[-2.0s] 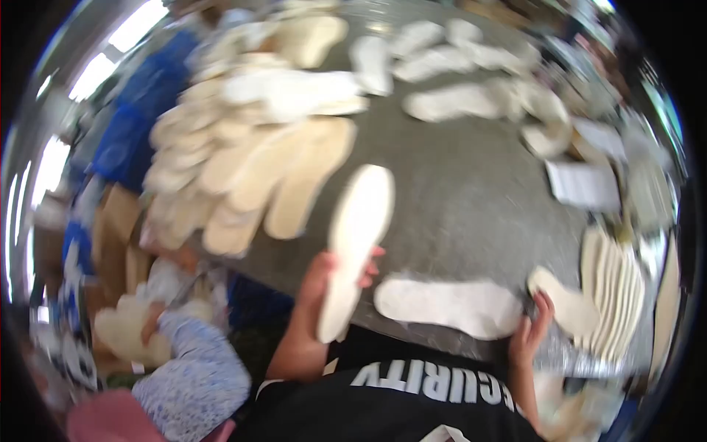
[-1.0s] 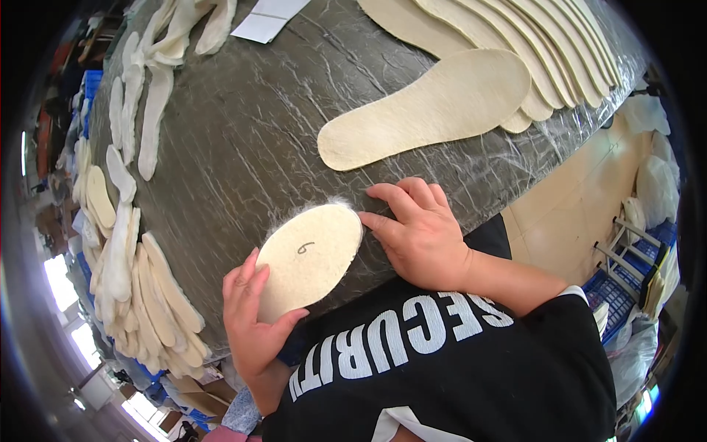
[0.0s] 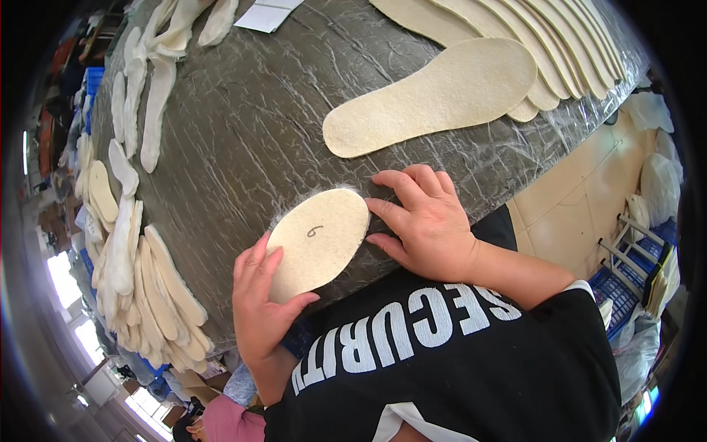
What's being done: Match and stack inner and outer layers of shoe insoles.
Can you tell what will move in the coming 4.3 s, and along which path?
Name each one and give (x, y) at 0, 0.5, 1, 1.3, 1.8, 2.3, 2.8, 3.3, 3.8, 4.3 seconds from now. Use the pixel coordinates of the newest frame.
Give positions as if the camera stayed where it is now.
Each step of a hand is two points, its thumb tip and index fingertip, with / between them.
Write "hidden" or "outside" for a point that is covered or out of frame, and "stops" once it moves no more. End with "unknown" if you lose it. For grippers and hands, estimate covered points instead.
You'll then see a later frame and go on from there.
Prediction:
cream felt insole marked 6: (306, 259) (309, 254) (320, 252) (322, 255) (323, 248) (314, 249) (311, 244) (306, 247) hidden hidden
white fleece insole layer: (294, 200) (294, 200) (294, 200) (294, 200) (294, 200) (294, 200) (294, 200) (279, 238) (276, 237) (273, 235)
left hand: (319, 302)/(278, 250) (318, 297)/(287, 249) (334, 296)/(303, 243) (286, 307)/(264, 276) (278, 276)/(272, 275) (250, 276)/(251, 264) (281, 268)/(283, 261) (290, 249)/(292, 248) (284, 247)/(296, 247) (288, 248)/(301, 244)
right hand: (380, 240)/(372, 205) (380, 237)/(378, 205) (370, 266)/(305, 216) (397, 262)/(333, 205) (403, 262)/(340, 188) (334, 274)/(277, 258) (327, 268)/(273, 258) (327, 259)/(264, 246) unknown

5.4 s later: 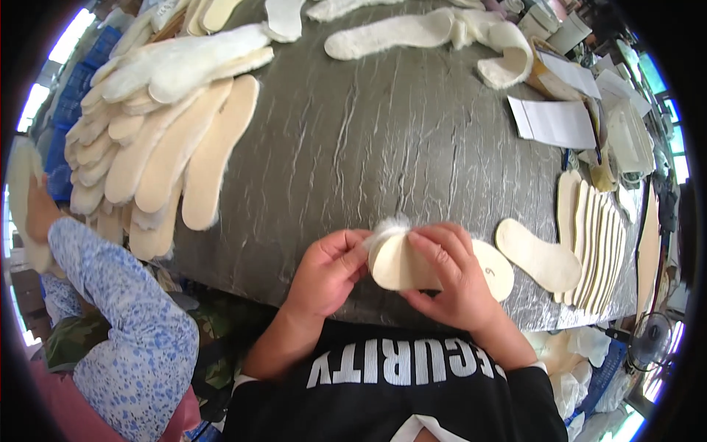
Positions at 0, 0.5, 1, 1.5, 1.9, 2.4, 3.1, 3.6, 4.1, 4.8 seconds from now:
cream felt insole marked 6: (437, 264) (443, 258) (448, 257) (446, 261) (446, 263) (453, 258) (444, 254) (443, 260) (436, 264) (416, 261)
white fleece insole layer: (392, 229) (401, 224) (405, 221) (410, 229) (405, 243) (404, 251) (406, 238) (404, 236) (395, 243) (387, 283)
left hand: (358, 250)/(369, 250) (362, 248)/(370, 253) (375, 253)/(378, 259) (378, 246)/(382, 253) (374, 245)/(383, 251) (369, 241)/(373, 251) (383, 251)/(384, 260) (392, 274)/(387, 238) (384, 273)/(374, 235) (330, 225)/(340, 213)
right hand: (409, 293)/(410, 239) (412, 284)/(415, 231) (417, 282)/(423, 230) (417, 284)/(427, 236) (407, 287)/(422, 242) (415, 295)/(429, 259) (406, 273)/(419, 248) (388, 275)/(416, 232) (397, 277)/(406, 244) (419, 287)/(394, 228)

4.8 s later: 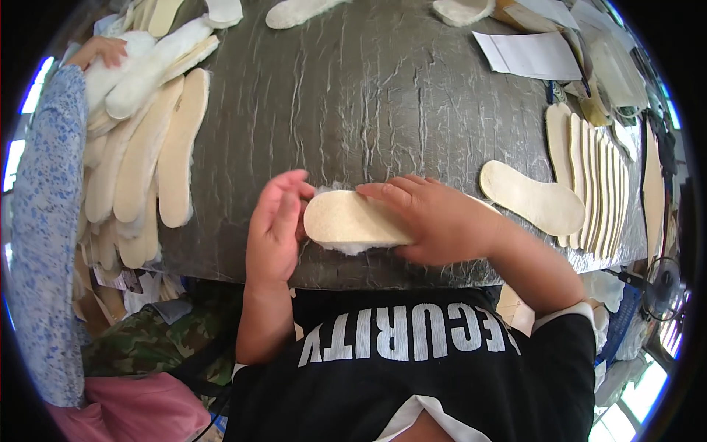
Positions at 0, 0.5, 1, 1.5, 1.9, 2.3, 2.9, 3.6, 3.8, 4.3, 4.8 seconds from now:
cream felt insole marked 6: (395, 219) (391, 232) (400, 243) (387, 244) (387, 246) (394, 249) (381, 248) (380, 255) (377, 252) (396, 248) (392, 254)
white fleece insole layer: (370, 245) (386, 252) (411, 272) (409, 271) (400, 273) (398, 273) (385, 272) (389, 277) (389, 277) (380, 274) (377, 278)
left hand: (294, 196)/(307, 182) (335, 237)/(328, 215) (375, 255)/(378, 244) (366, 267)/(364, 256) (372, 256)/(373, 251) (371, 257)/(373, 253) (343, 257)/(343, 246) (357, 265)/(353, 255) (358, 256)/(354, 254) (349, 252)/(344, 241) (345, 267)/(341, 253)
right hand: (404, 245)/(365, 188) (428, 283)/(381, 239) (409, 266)/(404, 248) (396, 243)/(404, 248) (400, 247)/(399, 248) (410, 274)/(402, 257) (412, 270)/(401, 256) (408, 272)/(394, 257) (409, 272)/(390, 258) (378, 262)/(384, 252) (379, 270)/(388, 259)

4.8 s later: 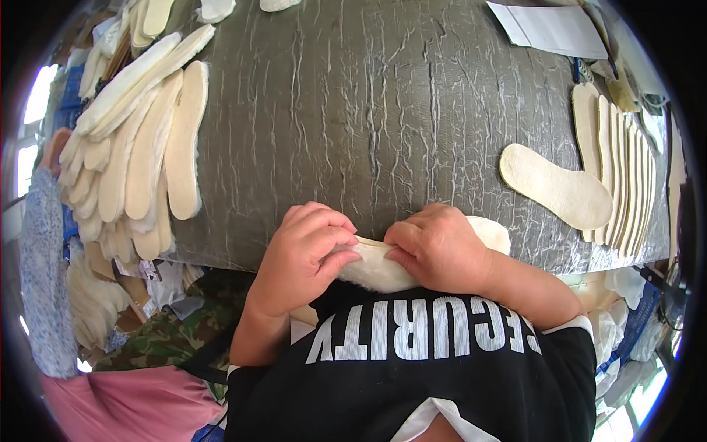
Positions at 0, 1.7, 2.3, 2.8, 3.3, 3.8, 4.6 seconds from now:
cream felt insole marked 6: (403, 243) (401, 184) (416, 170) (427, 159) (428, 150) (419, 181) (534, 276)
white fleece insole layer: (387, 269) (445, 179) (435, 168) (411, 162) (403, 157) (403, 187) (513, 287)
left hand: (353, 257)/(348, 243) (385, 228)/(380, 212) (429, 220)/(416, 169) (393, 187)/(406, 169) (392, 187)/(392, 167) (428, 252)/(433, 239) (519, 277)/(550, 250)
right hand: (389, 259)/(399, 247) (519, 192)/(509, 131) (465, 155)/(424, 145) (423, 210)/(427, 128) (399, 214)/(436, 135) (429, 197)/(413, 162) (555, 211)/(477, 239)

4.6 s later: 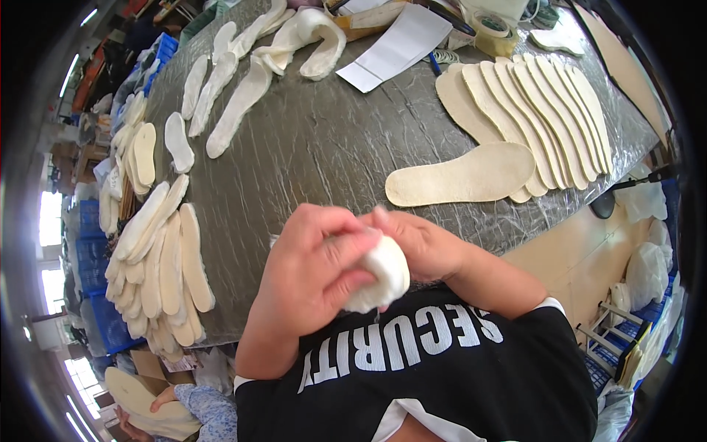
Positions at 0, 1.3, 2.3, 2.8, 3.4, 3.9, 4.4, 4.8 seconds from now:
cream felt insole marked 6: (393, 263) (415, 222) (389, 260) (388, 263) (394, 260) (376, 253) (387, 261) (396, 267)
white fleece insole layer: (373, 278) (408, 234) (385, 274) (384, 271) (391, 273) (388, 276) (382, 257) (388, 247)
left hand: (368, 269)/(374, 239) (380, 213)/(391, 203) (357, 270)/(362, 266) (351, 261)/(360, 255) (359, 254)/(360, 251) (349, 269)/(346, 246) (346, 265)/(330, 217) (343, 279)/(331, 252)
right hand: (380, 208)/(344, 258) (398, 196)/(384, 185) (370, 248)/(373, 256) (369, 248)/(374, 256) (374, 252)/(377, 255) (386, 263)/(395, 257) (374, 233)/(376, 238) (376, 233)/(379, 250)

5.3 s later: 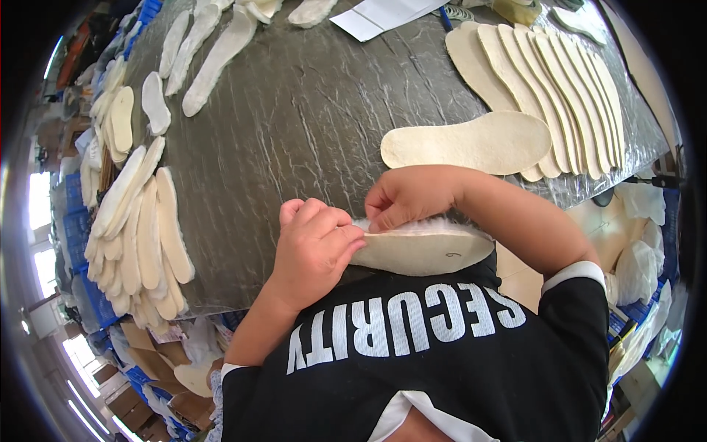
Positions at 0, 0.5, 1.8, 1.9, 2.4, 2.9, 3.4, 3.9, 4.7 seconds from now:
cream felt insole marked 6: (398, 251) (397, 254) (394, 257) (396, 258) (389, 253) (395, 250) (393, 251) (392, 251) (384, 257)
white fleece insole layer: (400, 228) (375, 236) (372, 243) (371, 242) hidden hidden hidden (369, 244) (361, 244)
left hand: (357, 246)/(354, 239) (366, 281)/(361, 276) (363, 267)/(356, 261) (364, 266)/(357, 261) (357, 243)/(355, 242) (371, 245)/(363, 242) (365, 259)/(365, 247) (363, 263)/(356, 258) (357, 272)/(348, 254)
right hand: (371, 233)/(383, 236) (377, 237)/(384, 236) (397, 262)/(381, 241) (402, 261)/(384, 239) (383, 258)/(376, 251) (384, 265)/(375, 255) (382, 254)/(378, 240) (382, 252)/(381, 242) (376, 250)/(377, 241)

